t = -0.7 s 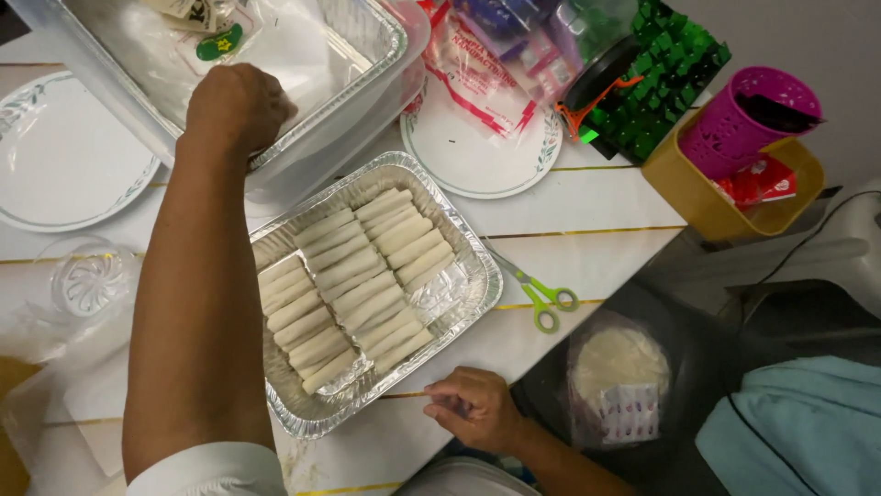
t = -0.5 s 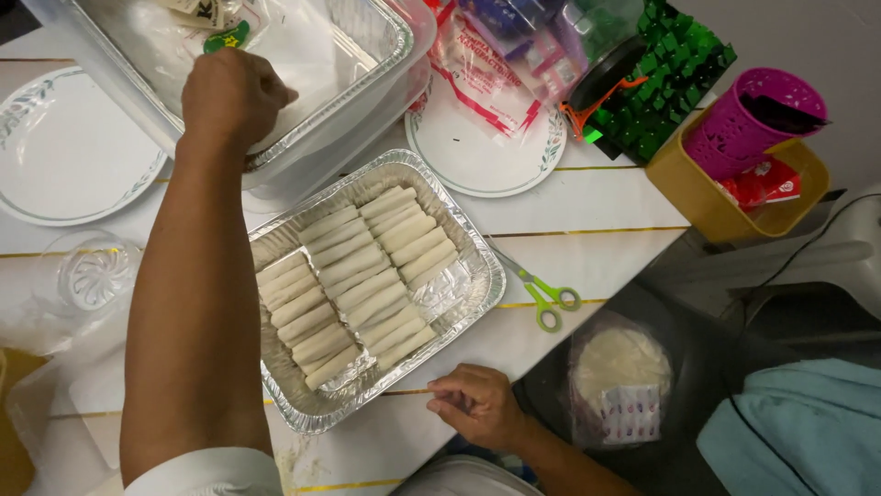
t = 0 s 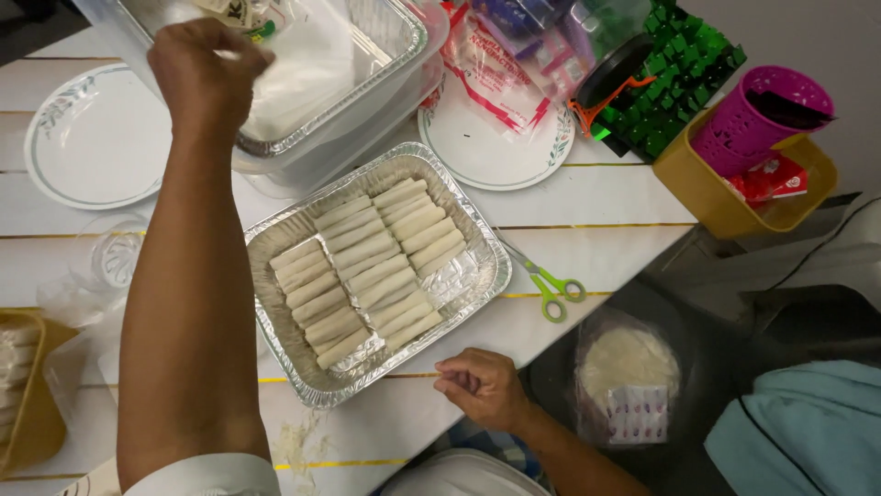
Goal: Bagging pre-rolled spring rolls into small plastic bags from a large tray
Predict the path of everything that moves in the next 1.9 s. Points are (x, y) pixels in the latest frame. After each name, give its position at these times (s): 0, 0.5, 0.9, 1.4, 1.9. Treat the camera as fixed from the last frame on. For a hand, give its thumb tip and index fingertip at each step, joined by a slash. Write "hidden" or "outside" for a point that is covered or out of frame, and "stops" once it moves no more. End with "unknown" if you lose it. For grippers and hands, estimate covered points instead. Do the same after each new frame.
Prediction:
small clear plastic bag: (293, 66) (252, 58) (215, 119) (297, 329) (279, 490)
left hand: (270, 55)/(255, 54) (182, 32)/(186, 44) (137, 107)/(136, 125) (249, 319)/(251, 342) (206, 491)/outside
right hand: (436, 383)/(438, 369) (440, 387)/(439, 374) (433, 394)/(432, 380) (415, 387)/(400, 368) (381, 482)/(337, 396)

